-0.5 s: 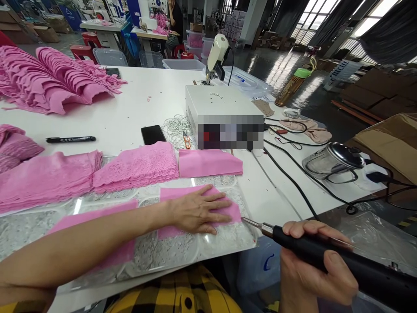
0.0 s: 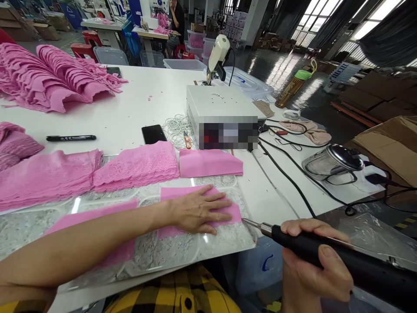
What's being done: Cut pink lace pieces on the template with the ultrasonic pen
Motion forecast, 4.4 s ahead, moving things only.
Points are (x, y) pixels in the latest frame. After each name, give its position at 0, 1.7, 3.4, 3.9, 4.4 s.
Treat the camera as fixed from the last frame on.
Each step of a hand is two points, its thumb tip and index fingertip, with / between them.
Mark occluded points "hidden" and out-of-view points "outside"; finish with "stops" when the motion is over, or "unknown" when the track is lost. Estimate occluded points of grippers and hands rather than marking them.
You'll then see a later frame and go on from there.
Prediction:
black ultrasonic pen with metal tip: (334, 257) hidden hidden hidden (161, 278)
left hand: (217, 235)/(230, 219) (146, 234)/(172, 230) (126, 230)/(150, 217) (98, 273)/(123, 250) (108, 281)/(131, 258)

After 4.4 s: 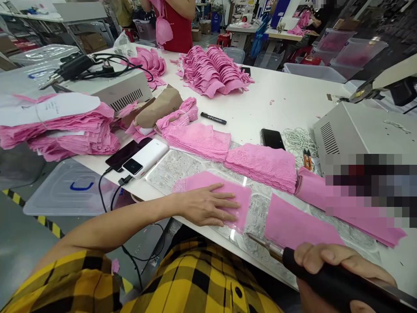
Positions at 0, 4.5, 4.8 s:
black ultrasonic pen with metal tip: (339, 283) (353, 274) (322, 251)
left hand: (223, 227)/(237, 223) (241, 234)/(252, 215) (242, 238)/(253, 217)
right hand: (353, 291)/(345, 268) (366, 280)/(358, 256) unknown

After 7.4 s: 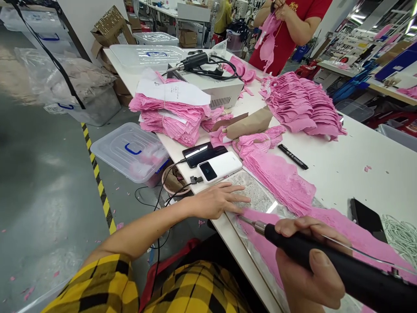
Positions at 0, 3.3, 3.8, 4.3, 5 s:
black ultrasonic pen with metal tip: (329, 261) (333, 257) (342, 249) (363, 254) outside
right hand: (312, 247)/(313, 232) (305, 236)/(307, 229) (312, 230)/(319, 222) (332, 231)/(338, 223) (375, 247)/(382, 241)

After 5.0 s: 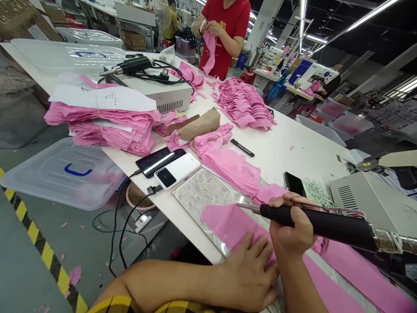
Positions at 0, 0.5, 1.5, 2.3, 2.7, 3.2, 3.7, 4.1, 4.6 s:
black ultrasonic pen with metal tip: (316, 223) (312, 218) outside outside outside outside outside outside outside
left hand: (283, 293)/(279, 259) (284, 292)/(279, 260) (276, 286)/(278, 257) (275, 285)/(278, 256) (278, 287)/(280, 258) (271, 301)/(279, 292) (268, 300)/(279, 293) stops
right hand: (291, 209)/(294, 203) (287, 206)/(289, 202) (398, 290)/(399, 278) (375, 277)/(378, 270) (376, 274)/(379, 269) (399, 307)/(396, 293) (386, 297)/(385, 287) outside/(398, 301) outside/(389, 300)

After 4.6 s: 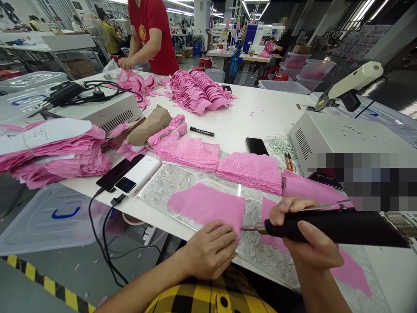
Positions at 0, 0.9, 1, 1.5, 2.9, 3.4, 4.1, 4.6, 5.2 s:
black ultrasonic pen with metal tip: (327, 227) (291, 199) (285, 196) (281, 195) (238, 179) (227, 178) (216, 181) (238, 182) (274, 204)
left hand: (233, 254)/(242, 245) (187, 203)/(194, 195) (185, 203)/(190, 195) (184, 205)/(190, 197) (172, 216)/(178, 209) (170, 217)/(175, 209) (172, 217)/(177, 204) (165, 210)/(170, 204) (164, 219)/(171, 213)
right hand: (303, 222)/(294, 211) (269, 189)/(270, 183) (263, 187)/(265, 181) (259, 187)/(261, 183) (222, 175)/(224, 170) (211, 175)/(214, 171) (201, 177)/(205, 173) (219, 178)/(221, 171) (271, 195)/(272, 190)

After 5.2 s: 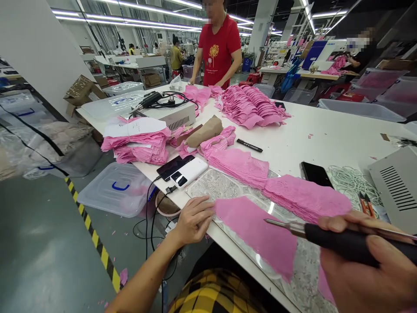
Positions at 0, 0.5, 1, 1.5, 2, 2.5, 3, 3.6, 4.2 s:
black ultrasonic pen with metal tip: (365, 250) (269, 205) (263, 201) (261, 201) (392, 247) outside outside outside outside
left hand: (208, 217)/(217, 214) (206, 220)/(213, 214) (206, 222)/(213, 216) (205, 221)/(212, 216) (202, 215)/(212, 214) (350, 301)/(359, 296) outside/(363, 299) outside/(361, 299) outside/(340, 308)
right hand: (359, 237)/(363, 232) (248, 195)/(251, 192) (247, 194)/(248, 190) (243, 194)/(246, 192) (365, 233)/(363, 218) outside outside outside outside

